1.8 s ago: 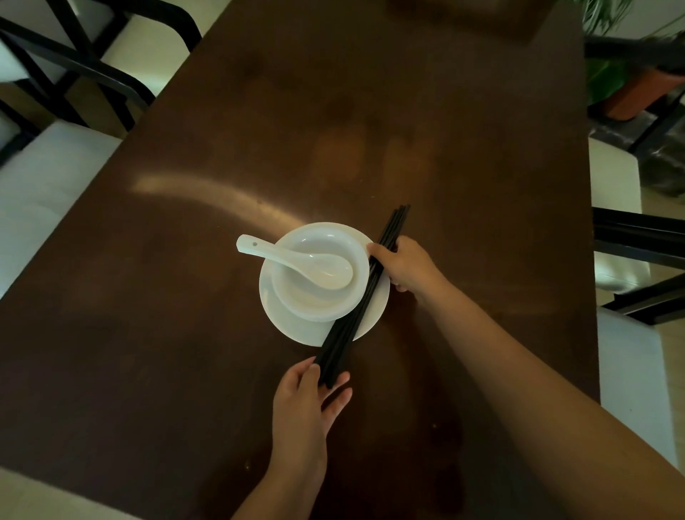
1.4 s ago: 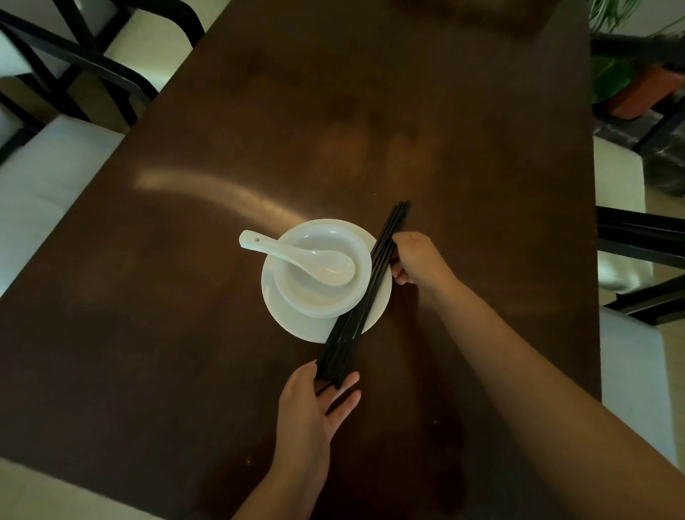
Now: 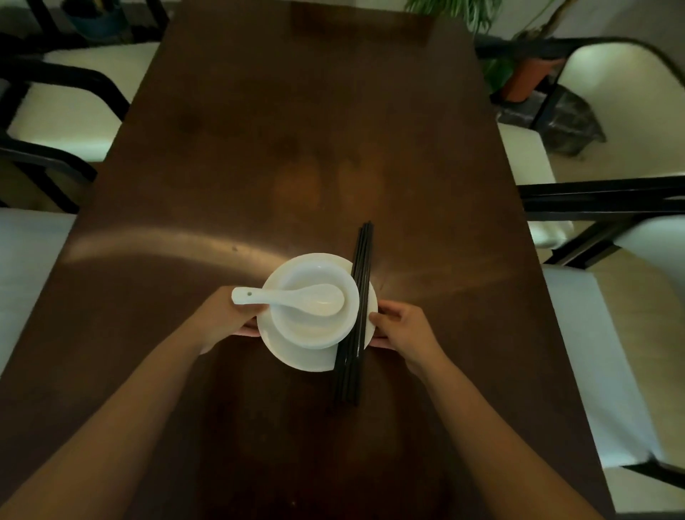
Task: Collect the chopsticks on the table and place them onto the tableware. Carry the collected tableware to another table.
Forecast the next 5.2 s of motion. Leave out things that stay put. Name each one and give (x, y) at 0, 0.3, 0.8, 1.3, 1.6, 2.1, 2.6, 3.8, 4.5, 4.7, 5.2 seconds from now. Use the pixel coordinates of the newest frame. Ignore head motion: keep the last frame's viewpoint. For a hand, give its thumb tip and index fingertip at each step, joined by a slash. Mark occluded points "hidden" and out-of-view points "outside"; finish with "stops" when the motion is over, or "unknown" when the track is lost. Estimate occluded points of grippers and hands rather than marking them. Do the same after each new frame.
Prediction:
bundle of black chopsticks: (355, 313) (368, 317) (471, 364) outside hidden hidden hidden hidden hidden hidden hidden
stack of white soup spoons: (294, 298) (306, 298) (394, 308) outside hidden hidden hidden hidden hidden hidden hidden
stack of small white bowls: (314, 306) (327, 306) (420, 326) outside hidden hidden hidden hidden hidden hidden hidden
stack of white plates: (317, 313) (328, 314) (417, 343) outside hidden hidden hidden hidden hidden hidden hidden
left hand: (276, 298)/(281, 296) (283, 300)/(289, 295) (346, 306)/(360, 299) outside outside unknown
right hand: (369, 315)/(365, 300) (384, 318)/(379, 305) (490, 362)/(488, 350) outside unknown

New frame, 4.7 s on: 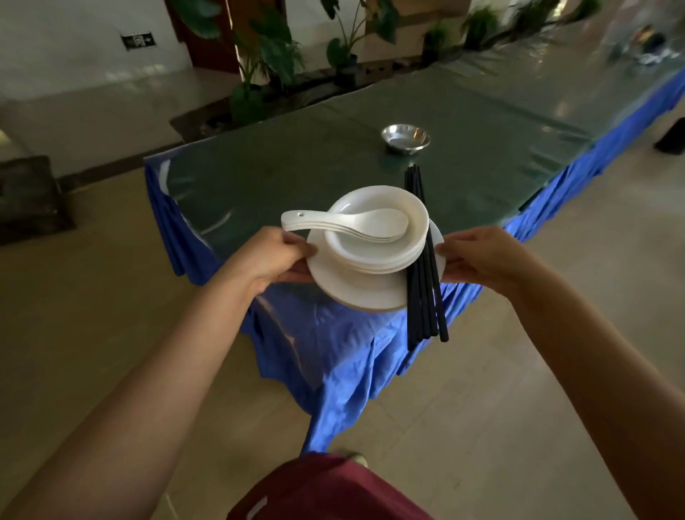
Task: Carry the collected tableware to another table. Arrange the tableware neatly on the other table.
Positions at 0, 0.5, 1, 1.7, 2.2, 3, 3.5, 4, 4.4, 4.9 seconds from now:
bundle of black chopsticks: (422, 259) (465, 187) (458, 159) (389, 149) (376, 175) (376, 172) (381, 175) (400, 159) (332, 149) (278, 210)
stack of white soup spoons: (350, 223) (417, 165) (426, 148) (362, 144) (353, 174) stops
stack of small white bowls: (377, 228) (439, 163) (443, 142) (373, 139) (362, 168) stops
stack of white plates: (376, 256) (433, 189) (437, 165) (373, 155) (362, 182) stops
left hand: (316, 245)/(320, 249) (387, 195)/(391, 193) (403, 175)/(403, 171) (349, 161)/(349, 155) (345, 187)/(342, 188) (331, 195)/(337, 192) (382, 194)/(390, 193) (402, 160)/(406, 156) (334, 155)/(336, 149) (280, 218)/(284, 216)
right hand: (439, 248)/(430, 246) (470, 180)/(466, 182) (461, 153)/(458, 152) (391, 147)/(386, 147) (378, 175)/(372, 174) (382, 190)/(385, 179) (392, 191)/(391, 192) (409, 180)/(408, 180) (342, 176)/(344, 173) (302, 227)/(305, 230)

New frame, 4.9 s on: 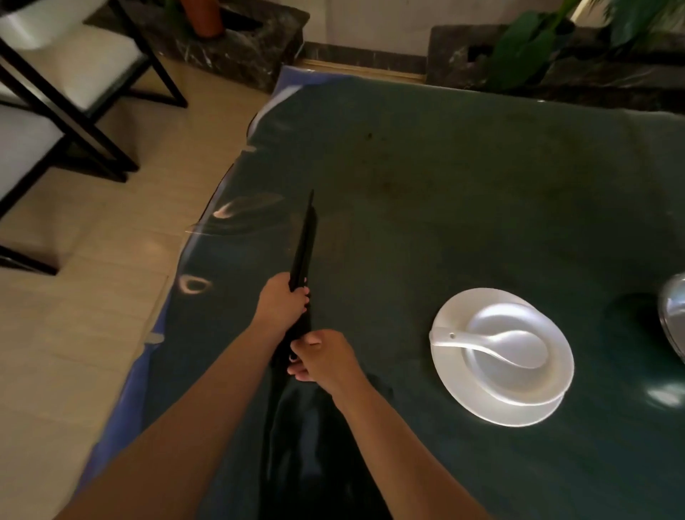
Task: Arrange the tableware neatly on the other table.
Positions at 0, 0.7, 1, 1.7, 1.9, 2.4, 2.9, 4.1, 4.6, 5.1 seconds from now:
stack of white soup spoons: (492, 344) (492, 344) (492, 344) (492, 344) (492, 344) (492, 344) (492, 344) (423, 259) (354, 262) (356, 254)
left hand: (299, 289)/(307, 289) (311, 330)/(290, 299) (308, 334)/(292, 301) (318, 345)/(303, 303) (316, 340)/(304, 312) (314, 335)/(305, 305) (309, 329)/(295, 299) (310, 350)/(289, 296) (291, 369)/(300, 318) (291, 362)/(303, 323)
right hand: (295, 342)/(288, 357) (315, 257)/(326, 251) (310, 251)/(322, 240) (324, 217)/(331, 192) (319, 223)/(318, 199) (380, 181)/(362, 179) (507, 344)/(494, 324) (418, 250)/(424, 253) (371, 253)/(371, 260) (388, 252)/(366, 244)

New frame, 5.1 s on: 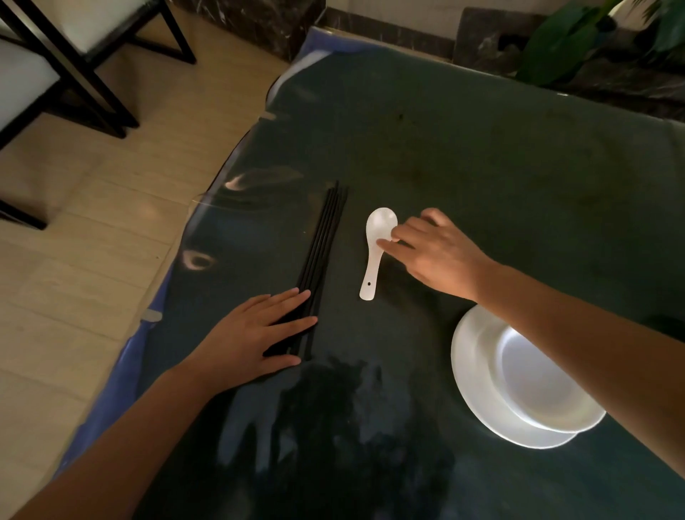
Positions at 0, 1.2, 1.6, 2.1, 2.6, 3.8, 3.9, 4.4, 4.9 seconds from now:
stack of small white bowls: (549, 381) (550, 375) outside outside (676, 332) (472, 276) stops
stack of white plates: (520, 375) (528, 375) (559, 374) (602, 352) (616, 360) (625, 355) (625, 355) (606, 352) (596, 339)
left hand: (300, 356)/(315, 316) (462, 358)/(475, 350) (501, 362)/(504, 348) (544, 346)/(537, 327) (535, 335)/(547, 343) (427, 254)/(421, 242) (455, 263)/(456, 247) (559, 364)/(558, 328) (549, 353)/(548, 323)
right hand: (415, 248)/(391, 237) (578, 395)/(566, 378) outside outside outside/(684, 348) (514, 286)/(506, 284) (557, 298)/(552, 292) (649, 399)/(647, 371) (646, 382)/(639, 359)

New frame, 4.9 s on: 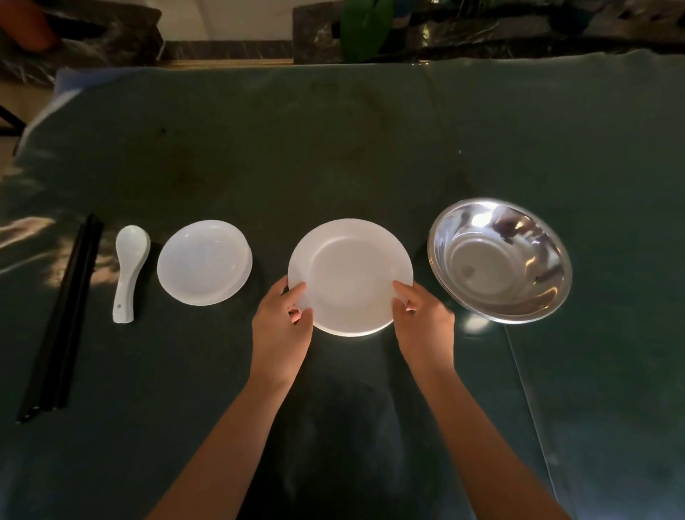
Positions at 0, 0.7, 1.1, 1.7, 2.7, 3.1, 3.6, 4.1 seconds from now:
bundle of black chopsticks: (64, 316) (64, 316) (64, 316) (64, 316) (64, 316) (64, 316) (62, 308) (58, 302)
stack of white soup spoons: (128, 270) (128, 270) (128, 270) (128, 270) (122, 268) (63, 260) stops
stack of small white bowls: (204, 263) (204, 263) (208, 261) (204, 257) (183, 252) stops
stack of white plates: (350, 277) (348, 259) stops
left hand: (308, 306)/(304, 279) (188, 276)/(180, 250) (164, 264)/(169, 234) (153, 256)/(162, 228) (125, 276)/(131, 275) (52, 297)/(50, 271) (42, 416)/(77, 345) (44, 411)/(73, 334)
right hand: (399, 299)/(395, 280) (293, 260)/(299, 227) (237, 247)/(233, 214) (237, 242)/(241, 215) (131, 303)/(137, 300) (100, 295)/(101, 294) (51, 289)/(76, 267) (64, 241)/(72, 216)

